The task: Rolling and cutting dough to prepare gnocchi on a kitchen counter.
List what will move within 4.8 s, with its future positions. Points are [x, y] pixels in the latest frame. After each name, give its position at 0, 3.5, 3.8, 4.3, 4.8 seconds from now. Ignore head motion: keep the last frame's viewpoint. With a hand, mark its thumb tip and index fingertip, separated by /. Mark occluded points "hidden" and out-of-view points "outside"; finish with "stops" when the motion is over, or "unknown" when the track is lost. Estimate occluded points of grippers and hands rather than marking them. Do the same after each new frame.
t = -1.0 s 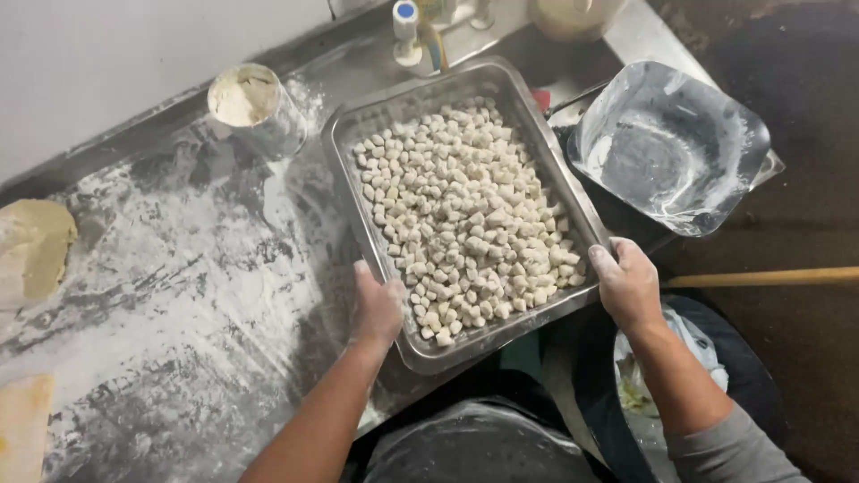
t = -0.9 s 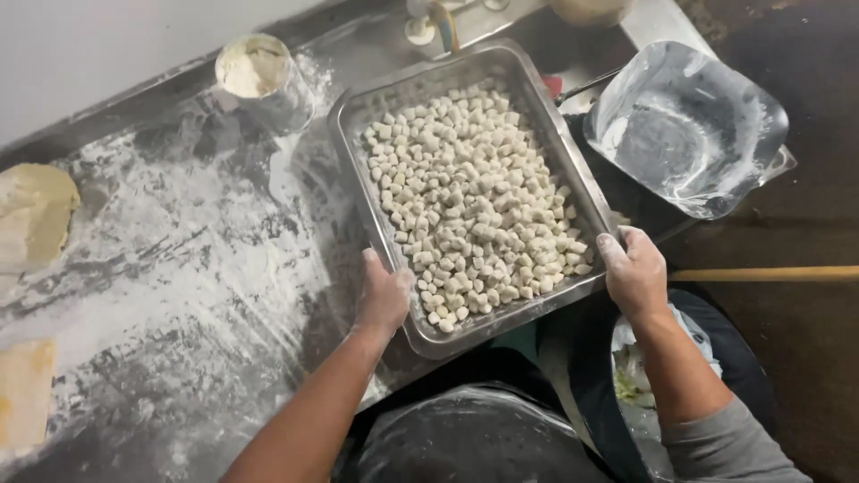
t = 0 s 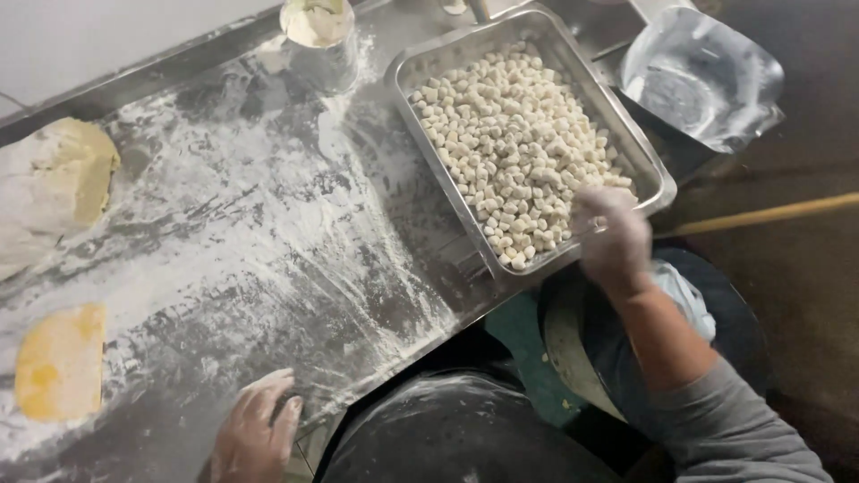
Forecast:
yellow dough scraper: [62, 362] [62, 362] [62, 362] [62, 362] [81, 313]
left hand: [295, 403]/[289, 382] [212, 409]/[181, 387] [224, 396]/[193, 370] [210, 392]/[177, 368] [132, 327]/[57, 315]
right hand: [583, 205]/[577, 200] [508, 181]/[514, 142] [493, 186]/[477, 160] [442, 210]/[431, 192] [353, 289]/[347, 251]

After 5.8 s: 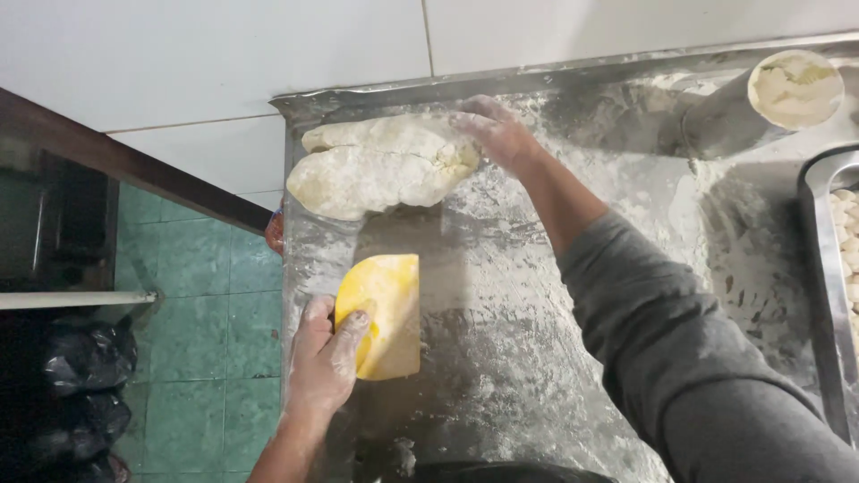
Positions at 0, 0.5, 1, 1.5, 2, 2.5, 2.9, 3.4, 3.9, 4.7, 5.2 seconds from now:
yellow dough scraper: [381, 315] [451, 177] [465, 157] [503, 170] [427, 175] [445, 144] [476, 150] [395, 188] [431, 185] [395, 192] [413, 133]
cut dough piece: hidden hidden hidden [521, 187] [554, 141] stops
cut dough piece: hidden hidden hidden hidden hidden hidden [499, 171] [600, 172] [608, 174] stops
cut dough piece: hidden hidden hidden hidden hidden hidden hidden hidden hidden [527, 194] [545, 194]
left hand: [363, 315]/[357, 313] [449, 197]/[428, 182] [470, 182]/[452, 166] [495, 195]/[486, 190] [425, 199]/[400, 180] [451, 174]/[434, 161] [469, 178]/[459, 166] [378, 214]/[364, 197] [413, 207]/[413, 198] [390, 204]/[366, 188] [415, 163]/[403, 152]
right hand: [455, 121]/[458, 112] [477, 190]/[478, 162] [470, 187]/[479, 162] [511, 183]/[501, 160] [486, 145]/[484, 119] [453, 163]/[452, 148] [480, 169]/[475, 150] [610, 156]/[619, 133] [435, 206]/[443, 182] [517, 190]/[510, 176] [421, 171]/[420, 133]

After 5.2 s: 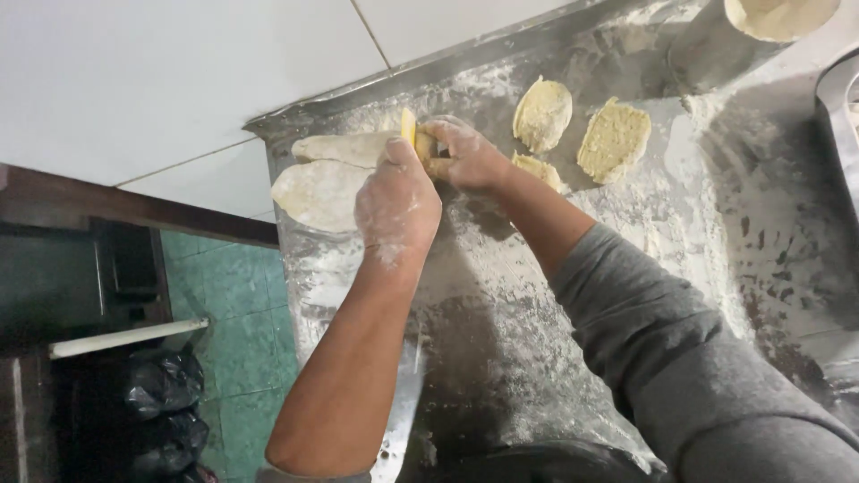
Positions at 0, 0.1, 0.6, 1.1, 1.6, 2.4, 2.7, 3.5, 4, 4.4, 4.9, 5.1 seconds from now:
yellow dough scraper: [408, 130] [413, 122] [424, 149] [390, 201] [426, 184] [390, 227] [372, 230] [405, 114] [407, 133] [470, 322] stops
large floured dough lump: [333, 181] [333, 181] [333, 181] [333, 181] [333, 181] [333, 181] [333, 181] [333, 181] [333, 181] [333, 181] [348, 124] [348, 118]
cut dough piece: [427, 148] [428, 143] [456, 155] [512, 82] stops
cut dough piece: hidden hidden hidden hidden hidden [473, 185] [478, 204] [500, 196] stops
cut dough piece: hidden hidden hidden hidden hidden hidden hidden [422, 130] [448, 135] [588, 238] [627, 280] [619, 272]
left hand: [412, 164]/[398, 154] [420, 159]/[406, 149] [422, 186]/[408, 176] [368, 242]/[353, 226] [402, 211]/[401, 198] [378, 249]/[366, 237] [358, 244]/[340, 233] [412, 149]/[392, 133] [396, 161]/[379, 151] [418, 258]/[416, 259] [394, 160]/[383, 149] [408, 195]/[383, 170]
right hand: [423, 168]/[417, 127] [421, 166]/[419, 129] [452, 158]/[448, 135] [453, 158]/[443, 137] [423, 214]/[425, 188] [477, 187]/[472, 171] [467, 163]/[463, 143] [422, 152]/[420, 118] [440, 131]/[435, 102] [592, 224]/[590, 194] [642, 265]/[637, 241] [636, 254]/[630, 229]

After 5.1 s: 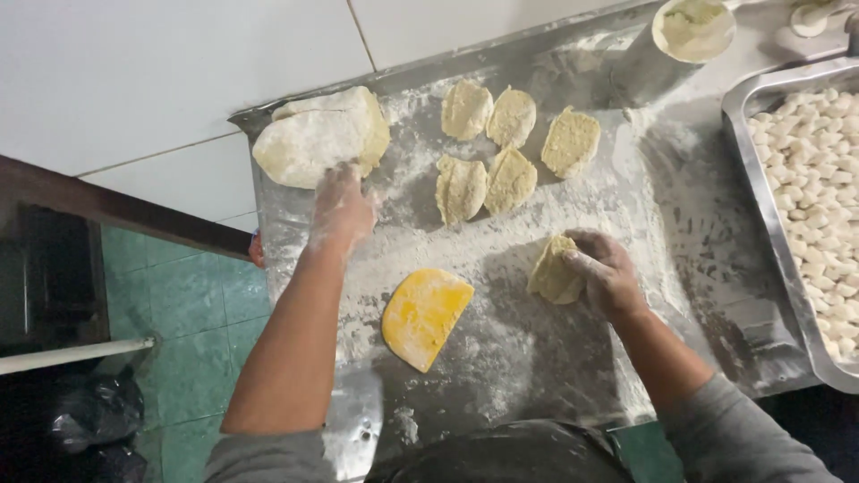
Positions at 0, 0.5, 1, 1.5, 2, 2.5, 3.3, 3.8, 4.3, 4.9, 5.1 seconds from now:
yellow dough scraper: [425, 317] [455, 300] [535, 310] [535, 310] [474, 296] [431, 286] [343, 115] stops
cut dough piece: [510, 181] [510, 181] [551, 134] [528, 112] stops
cut dough piece: [460, 188] [460, 188] [456, 142] [438, 134] stops
cut dough piece: [557, 270] [562, 274] [640, 329] [628, 328] [603, 316] [624, 314] [505, 309] [436, 354] [420, 357] [420, 357] [443, 360]
left hand: [374, 196]/[352, 174] [469, 325]/[442, 275] [535, 175]/[517, 152] [604, 192]/[590, 173] [461, 325]/[400, 279] [410, 262]/[395, 255] [531, 339]/[514, 296] [457, 367]/[444, 329] [607, 305]/[606, 262] [427, 320]/[406, 294] [482, 370]/[445, 321]
right hand: [569, 251]/[565, 233] [581, 260]/[580, 241] [682, 320]/[679, 299] [680, 319]/[673, 298] [646, 309]/[637, 290] [661, 306]/[651, 286] [562, 331]/[543, 303] [515, 240]/[538, 194] [621, 276]/[627, 242] [620, 258]/[633, 215] [639, 262]/[643, 231]

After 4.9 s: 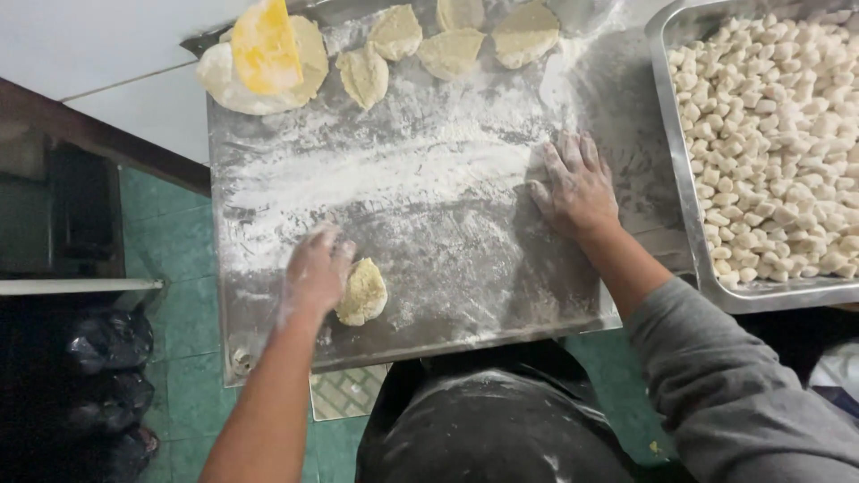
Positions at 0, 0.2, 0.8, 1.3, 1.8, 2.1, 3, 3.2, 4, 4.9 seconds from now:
cut dough piece: [361, 291] [375, 290] [361, 290] [361, 290] [361, 290] [361, 290] [397, 273] [405, 269] [427, 289] [431, 258]
left hand: [351, 247]/[335, 226] [399, 292]/[366, 248] [490, 381]/[511, 334] [609, 301]/[620, 244] [642, 245]/[640, 203] [427, 225]/[403, 201] [466, 269]/[465, 230] [448, 251]/[443, 223] [430, 298]/[440, 236] [422, 259]/[396, 212]
right hand: [535, 185]/[549, 144] [548, 186]/[555, 157] [526, 207]/[542, 175] [636, 285]/[651, 240] [672, 211]/[606, 192] [570, 181]/[551, 149] [392, 308]/[398, 240] [396, 297]/[395, 234] [410, 317]/[418, 252] [436, 267]/[444, 208]

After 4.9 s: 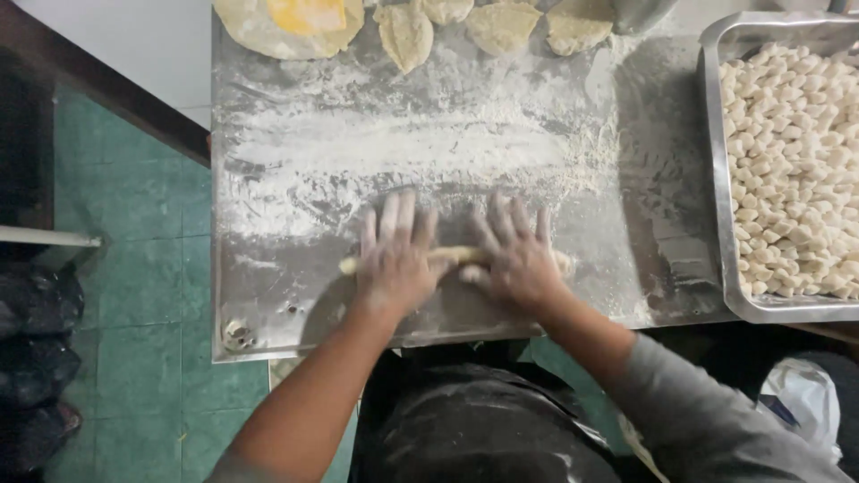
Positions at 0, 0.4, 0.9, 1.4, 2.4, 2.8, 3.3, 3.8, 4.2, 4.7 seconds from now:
cut dough piece: [456, 255] [450, 267] [442, 264] [437, 263] [437, 247] [443, 252] [453, 241] [445, 266] [453, 262] [456, 263]
left hand: [450, 255]/[426, 203] [424, 292]/[413, 241] [395, 262]/[368, 213] [374, 261]/[346, 217] [483, 271]/[463, 219] [521, 255]/[490, 201] [536, 237]/[509, 189] [380, 250]/[352, 206] [346, 261]/[316, 213] [341, 283]/[317, 228]
right hand: [461, 266]/[477, 205] [478, 300]/[477, 242] [479, 288]/[487, 230] [486, 299]/[491, 239] [521, 306]/[523, 237] [539, 297]/[542, 237] [557, 268]/[574, 209] [469, 327]/[466, 260] [367, 304]/[375, 228] [362, 314]/[379, 236]

